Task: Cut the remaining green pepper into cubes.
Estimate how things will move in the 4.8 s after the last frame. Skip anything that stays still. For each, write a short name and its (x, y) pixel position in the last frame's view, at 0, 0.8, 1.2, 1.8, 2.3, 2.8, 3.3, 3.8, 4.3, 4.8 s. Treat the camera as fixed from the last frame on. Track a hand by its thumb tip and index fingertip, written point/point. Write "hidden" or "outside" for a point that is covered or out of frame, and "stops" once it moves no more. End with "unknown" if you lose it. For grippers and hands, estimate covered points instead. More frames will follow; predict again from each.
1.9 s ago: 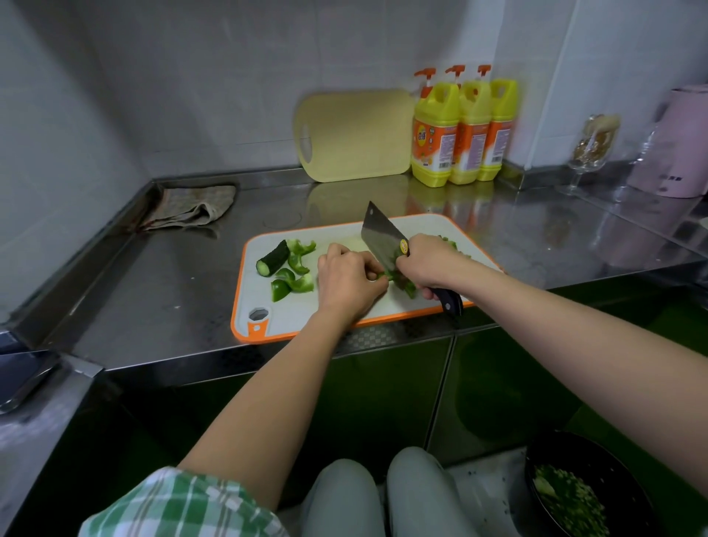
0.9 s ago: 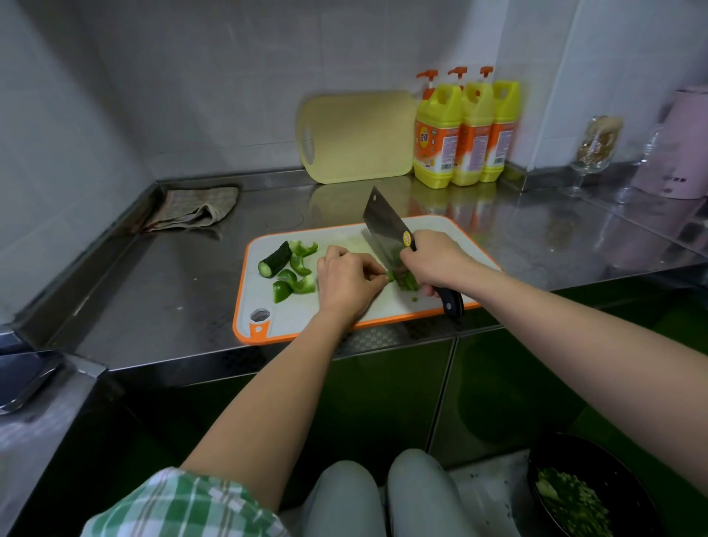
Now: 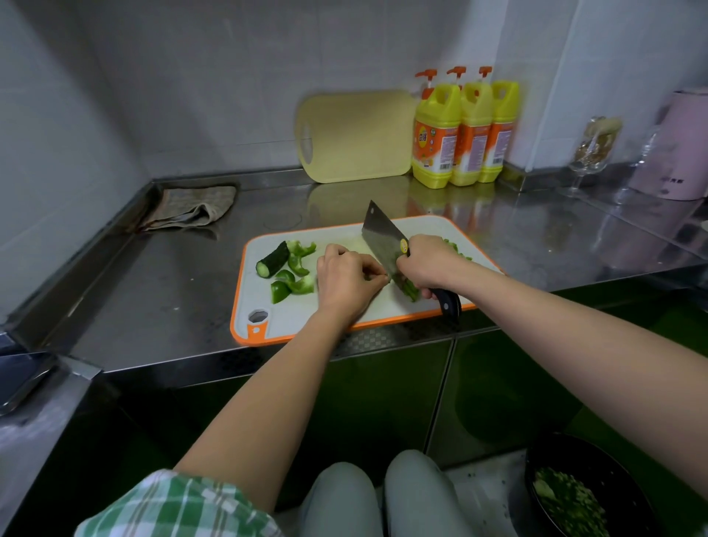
cleaver with black handle: (393, 245) (452, 205) (467, 210) (414, 261) (444, 254) (440, 245) (421, 259) (440, 246) (428, 244) (419, 251)
bunch of green pepper strips: (393, 279) (417, 269) (431, 272) hidden hidden hidden hidden hidden hidden hidden
bunch of green pepper strips: hidden hidden hidden (357, 223) (378, 249) (386, 273) (384, 267) (393, 273) stops
left hand: (387, 273)/(381, 272) (405, 270)/(419, 251) (421, 270)/(423, 258) (356, 227)/(349, 235) (378, 248)/(368, 246) (392, 271)/(381, 261) (375, 257)/(366, 264) (386, 269)/(388, 259) (398, 269)/(390, 265) (394, 269)/(391, 266)
right hand: (411, 257)/(413, 270) (450, 217)/(451, 225) (464, 224)/(465, 230) (424, 270)/(430, 275) (458, 263)/(458, 269) (449, 254)/(453, 261) (433, 269)/(437, 276) (451, 255)/(454, 265) (441, 253)/(444, 264) (439, 260)/(440, 272)

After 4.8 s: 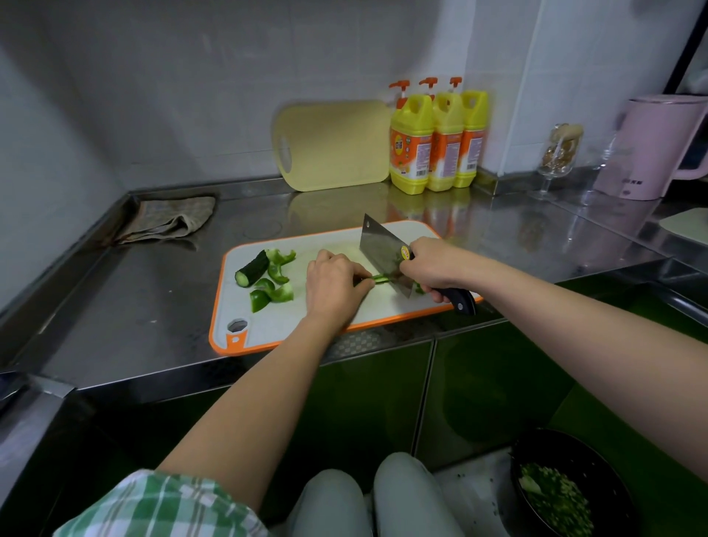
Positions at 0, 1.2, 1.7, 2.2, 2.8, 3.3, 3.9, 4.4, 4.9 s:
cleaver with black handle: (395, 256) (387, 244) (385, 247) (380, 255) (378, 254) (382, 244) (377, 256) (379, 244) (371, 250)
left hand: (372, 273)/(369, 271) (373, 275)/(365, 272) (372, 276)/(366, 274) (366, 277)/(365, 274) (367, 277)/(365, 273) (363, 276)/(364, 272) (362, 276)/(361, 274) (356, 279)/(360, 274) (360, 281)/(360, 275)
right hand: (414, 264)/(415, 275) (405, 257)/(406, 270) (399, 261)/(400, 274) (401, 268)/(399, 279) (399, 266)/(402, 281) (398, 256)/(399, 269) (396, 267)/(399, 278) (394, 257)/(398, 270) (392, 266)/(391, 274)

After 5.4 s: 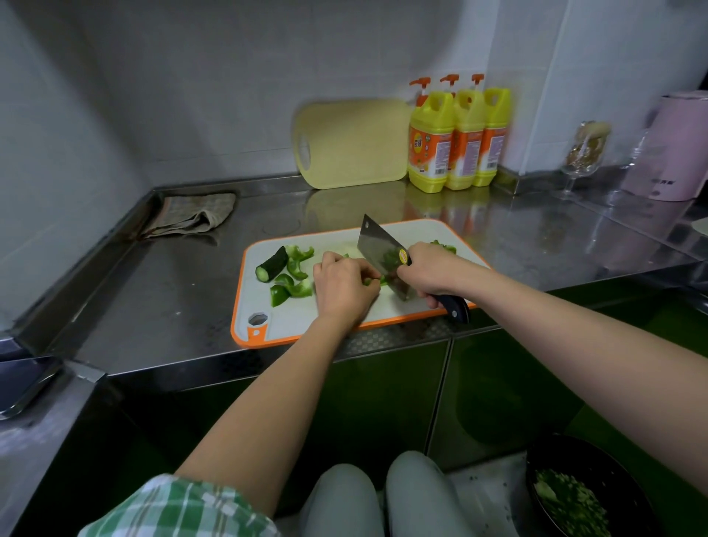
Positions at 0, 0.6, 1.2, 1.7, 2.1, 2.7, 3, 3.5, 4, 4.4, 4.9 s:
cleaver with black handle: (392, 256) (390, 256) (393, 242) (395, 239) (386, 252) (389, 251) (392, 245) (390, 246) (396, 239) (389, 252) (406, 244)
right hand: (411, 269)/(413, 281) (411, 268)/(413, 282) (412, 258)/(411, 266) (409, 258)/(411, 272) (406, 269)/(405, 280) (411, 267)/(411, 280) (411, 263)/(409, 269) (413, 261)/(412, 272) (409, 256)/(411, 267) (408, 267)/(409, 278) (420, 257)/(420, 269)

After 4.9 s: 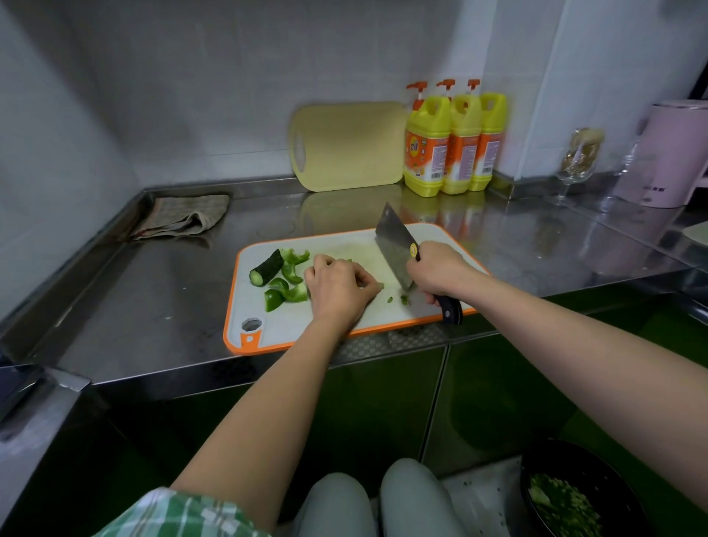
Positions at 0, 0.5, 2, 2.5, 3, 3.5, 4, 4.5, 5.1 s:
cleaver with black handle: (404, 248) (404, 265) (408, 235) (394, 251) (396, 248) (393, 248) (378, 240) (401, 241) (386, 259)
large green pepper piece: hidden (348, 271) hidden (341, 280) (341, 280) (341, 280) (349, 281) (356, 281) (362, 284)
pile of diced green pepper: (448, 259) (448, 259) (448, 259) (448, 259) (446, 264) (450, 270) (458, 279) stops
left hand: (377, 277)/(370, 284) (348, 278)/(348, 257) (378, 235)/(389, 247) (384, 253)/(397, 262) (381, 250)/(395, 258) (379, 246)/(387, 259) (367, 241)/(376, 253) (348, 241)/(352, 235) (360, 281)/(345, 263)
right hand: (418, 262)/(418, 274) (419, 274)/(421, 291) (417, 240)/(417, 252) (439, 228)/(416, 223) (424, 241)/(419, 225) (409, 241)/(406, 235) (389, 234)/(390, 245) (397, 251)/(401, 263) (400, 275)/(409, 283)

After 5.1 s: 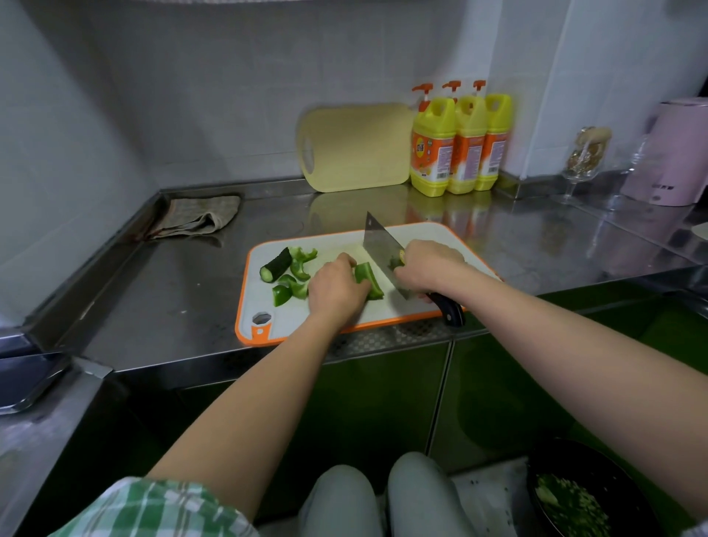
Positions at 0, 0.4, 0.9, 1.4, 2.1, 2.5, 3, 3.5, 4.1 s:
cleaver with black handle: (391, 256) (389, 251) (386, 265) (386, 266) (389, 246) (380, 259) (377, 260) (368, 250) (380, 257)
right hand: (404, 271)/(412, 279) (405, 259)/(407, 268) (405, 275)/(407, 283) (407, 275)/(409, 287) (402, 260)/(405, 267) (399, 271)/(401, 278) (395, 276)/(401, 284) (382, 268)/(385, 271) (400, 270)/(401, 277)

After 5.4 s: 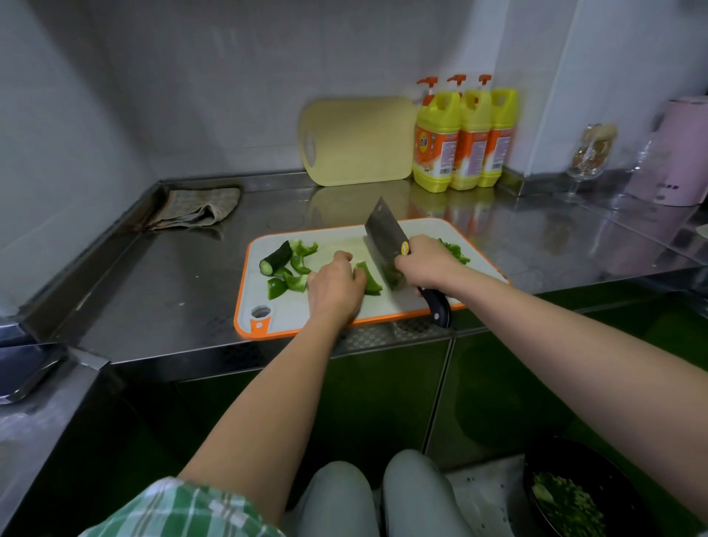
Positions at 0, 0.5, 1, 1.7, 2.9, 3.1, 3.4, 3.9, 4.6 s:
cleaver with black handle: (394, 242) (385, 259) (372, 251) (383, 251) (378, 258) (367, 246) (375, 243) (415, 228) (415, 242)
large green pepper piece: (367, 279) (368, 283) (369, 283) (368, 282) (368, 283) (367, 281) (356, 292) (382, 280) (389, 273)
left hand: (357, 263)/(348, 253) (358, 265)/(351, 265) (357, 265)/(350, 266) (355, 262)/(348, 257) (354, 262)/(348, 263) (356, 266)/(349, 263) (342, 262)/(338, 261) (366, 269)/(378, 255) (379, 267)/(376, 269)
right hand: (406, 261)/(404, 266) (404, 275)/(406, 287) (390, 272)/(395, 278) (399, 268)/(402, 274) (399, 271)/(398, 285) (385, 270)/(388, 276) (389, 261)/(393, 269) (419, 243)/(422, 253) (433, 254)/(435, 260)

